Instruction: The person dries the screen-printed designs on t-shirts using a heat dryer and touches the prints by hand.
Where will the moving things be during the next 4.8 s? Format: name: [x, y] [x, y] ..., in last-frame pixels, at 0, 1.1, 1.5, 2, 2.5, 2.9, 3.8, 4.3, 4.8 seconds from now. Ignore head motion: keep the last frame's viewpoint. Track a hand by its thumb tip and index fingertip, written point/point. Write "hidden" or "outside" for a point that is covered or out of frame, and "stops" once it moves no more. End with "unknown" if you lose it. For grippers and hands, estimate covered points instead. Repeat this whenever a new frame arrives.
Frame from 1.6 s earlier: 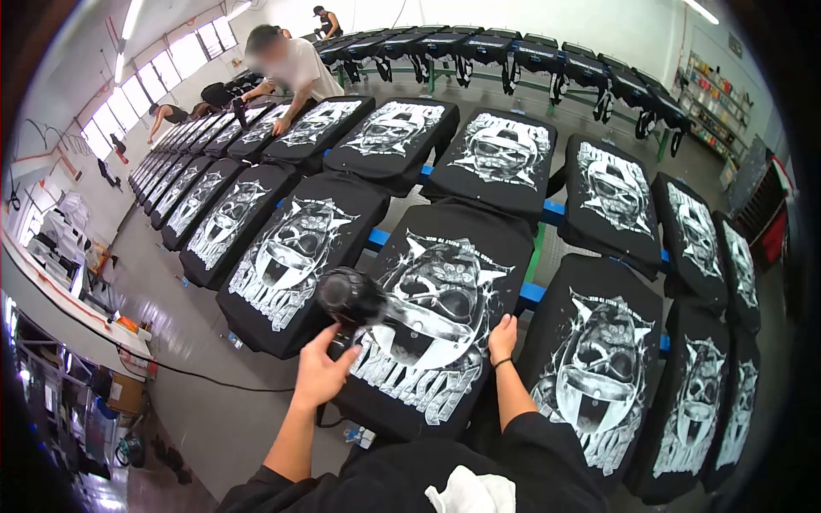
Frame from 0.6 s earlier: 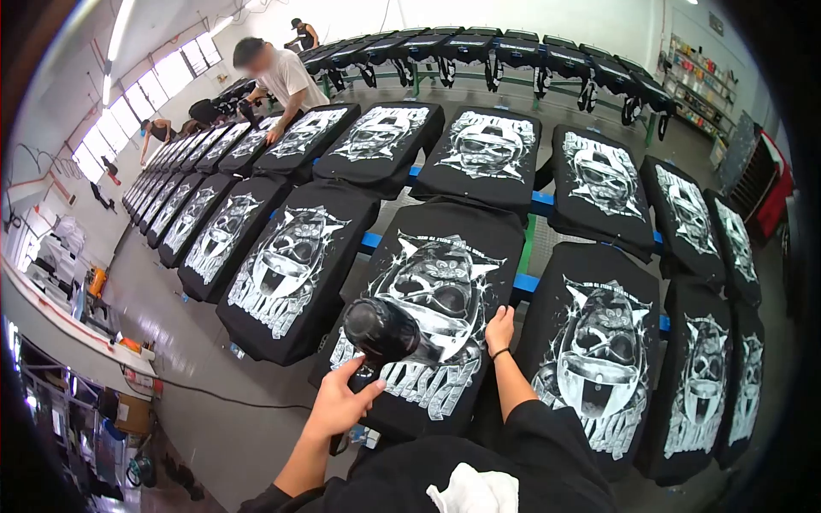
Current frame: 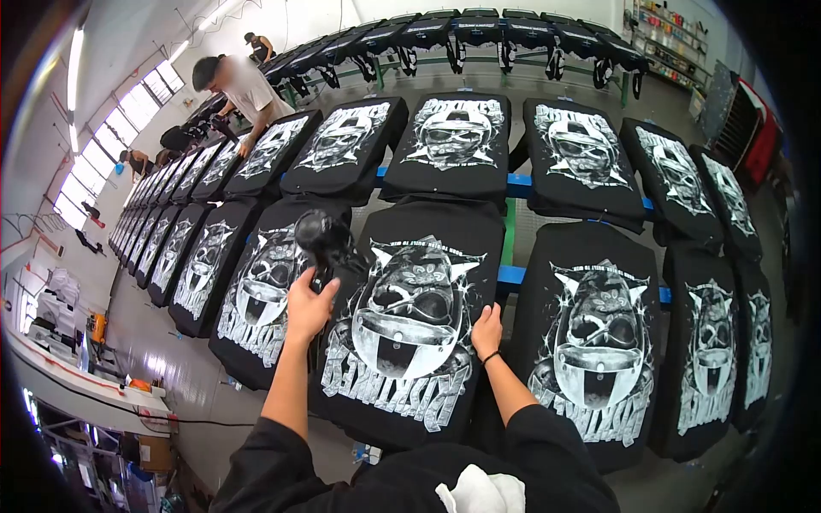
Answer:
black hair dryer: [326, 241] [288, 359] [335, 379] [311, 287] [341, 267] [300, 356] [331, 331] [343, 236] [270, 316]
left hand: [338, 282]/[323, 272] [306, 410]/[285, 387] [336, 427]/[327, 403] [329, 335]/[316, 316] [350, 316]/[342, 296] [316, 402]/[301, 380] [340, 383]/[330, 359] [353, 277]/[349, 269] [287, 358]/[287, 355]

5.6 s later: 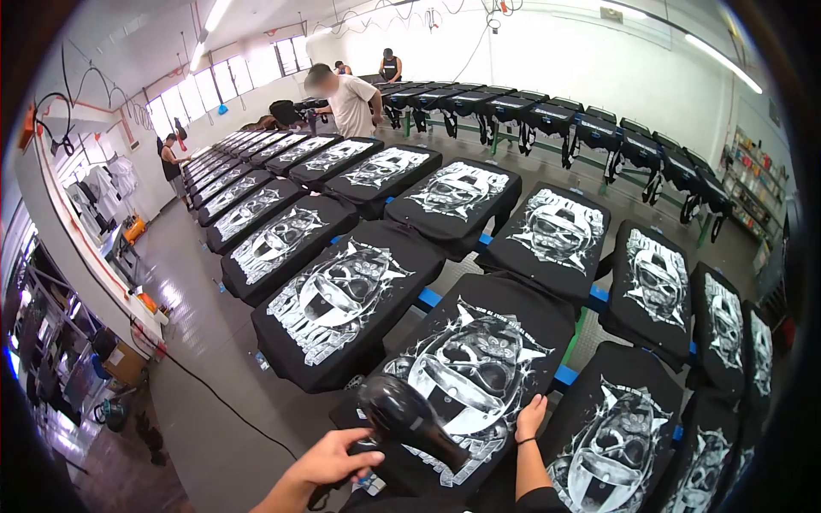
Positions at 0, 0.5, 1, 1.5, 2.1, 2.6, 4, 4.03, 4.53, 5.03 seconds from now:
black hair dryer: [400, 413] [472, 326] [478, 263] [381, 341] [333, 405] [431, 401] [322, 386] [322, 390] [344, 400] [346, 384]
left hand: [383, 456]/[384, 435] [466, 375]/[462, 370] [475, 306]/[467, 293] [381, 389]/[372, 367] [335, 454]/[326, 432] [416, 448]/[411, 424] [325, 433]/[317, 411] [324, 437]/[317, 415] [343, 451]/[335, 422] [347, 437]/[338, 409]

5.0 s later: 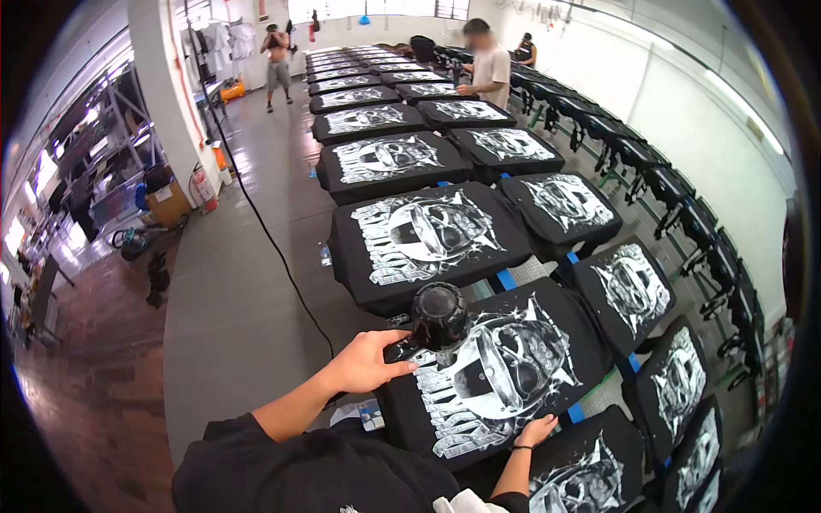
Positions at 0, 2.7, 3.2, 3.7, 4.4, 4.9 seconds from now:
black hair dryer: [439, 317] hidden hidden [405, 348] [423, 343] [428, 346]

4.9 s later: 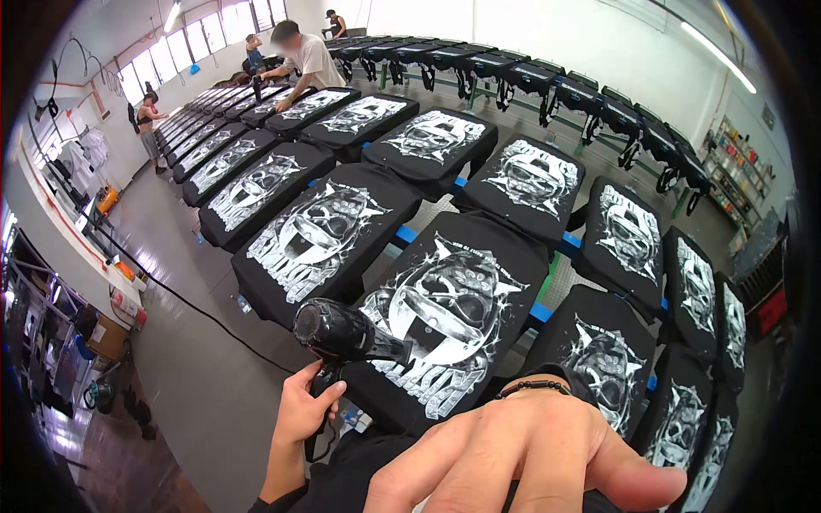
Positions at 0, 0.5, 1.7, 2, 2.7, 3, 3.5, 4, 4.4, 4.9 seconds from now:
black hair dryer: [339, 332] [345, 332] [348, 340] [341, 336] [335, 329] [334, 330] [336, 330] [362, 311] [383, 246] [433, 188]
left hand: [345, 386]/[337, 365] [349, 387]/[341, 365] [350, 392]/[335, 365] [345, 389]/[331, 364] [342, 383]/[326, 359] [341, 384]/[330, 361] [343, 382]/[331, 359] [364, 358]/[356, 338] [384, 286]/[375, 275] [433, 217]/[419, 207]

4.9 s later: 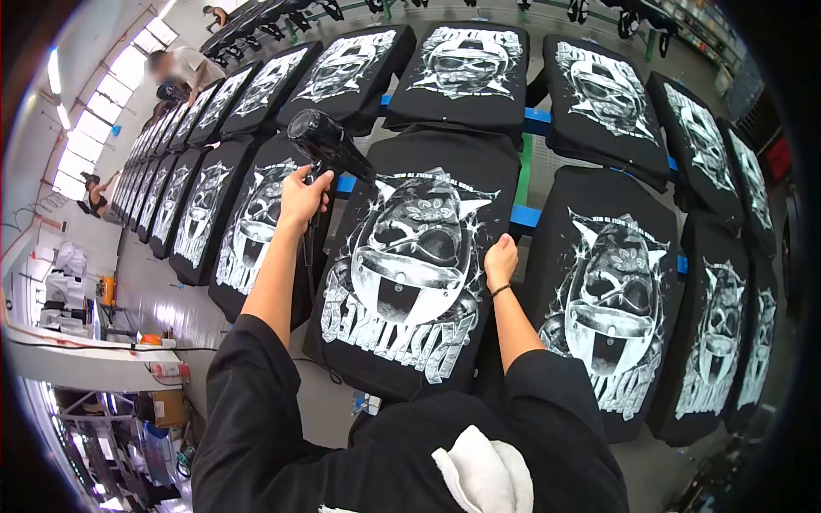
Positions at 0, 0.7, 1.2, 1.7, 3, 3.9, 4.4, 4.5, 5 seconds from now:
black hair dryer: [322, 141] [413, 194] [361, 339] [254, 304] [366, 341] [345, 282] [317, 253] [320, 245] [339, 194]
left hand: [334, 175]/[320, 167] [412, 258]/[400, 233] [358, 396]/[349, 365] [269, 344]/[257, 326] [370, 396]/[357, 365] [353, 341]/[337, 312] [328, 305]/[321, 289] [333, 299]/[325, 279] [348, 244]/[333, 224]

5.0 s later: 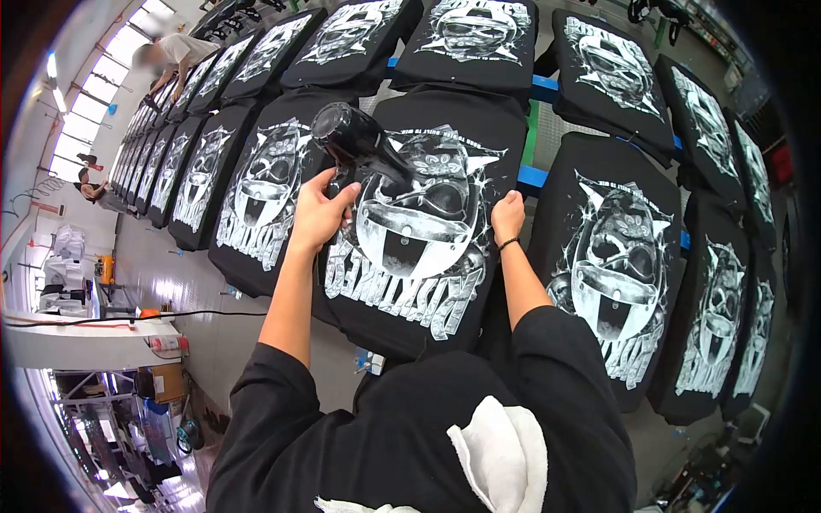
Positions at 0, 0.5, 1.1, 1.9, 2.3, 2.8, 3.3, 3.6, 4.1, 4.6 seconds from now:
black hair dryer: [350, 139] [349, 89] [449, 104] [346, 254] [320, 229] [353, 141] [374, 82] [412, 100] [352, 220] [326, 256]
left hand: [358, 187]/[342, 170] [357, 124]/[339, 113] [443, 153]/[437, 147] [353, 316]/[338, 286] [333, 282]/[319, 258] [361, 195]/[350, 178] [380, 123]/[362, 112] [413, 149]/[404, 140] [356, 279]/[342, 252] [337, 315]/[322, 287]

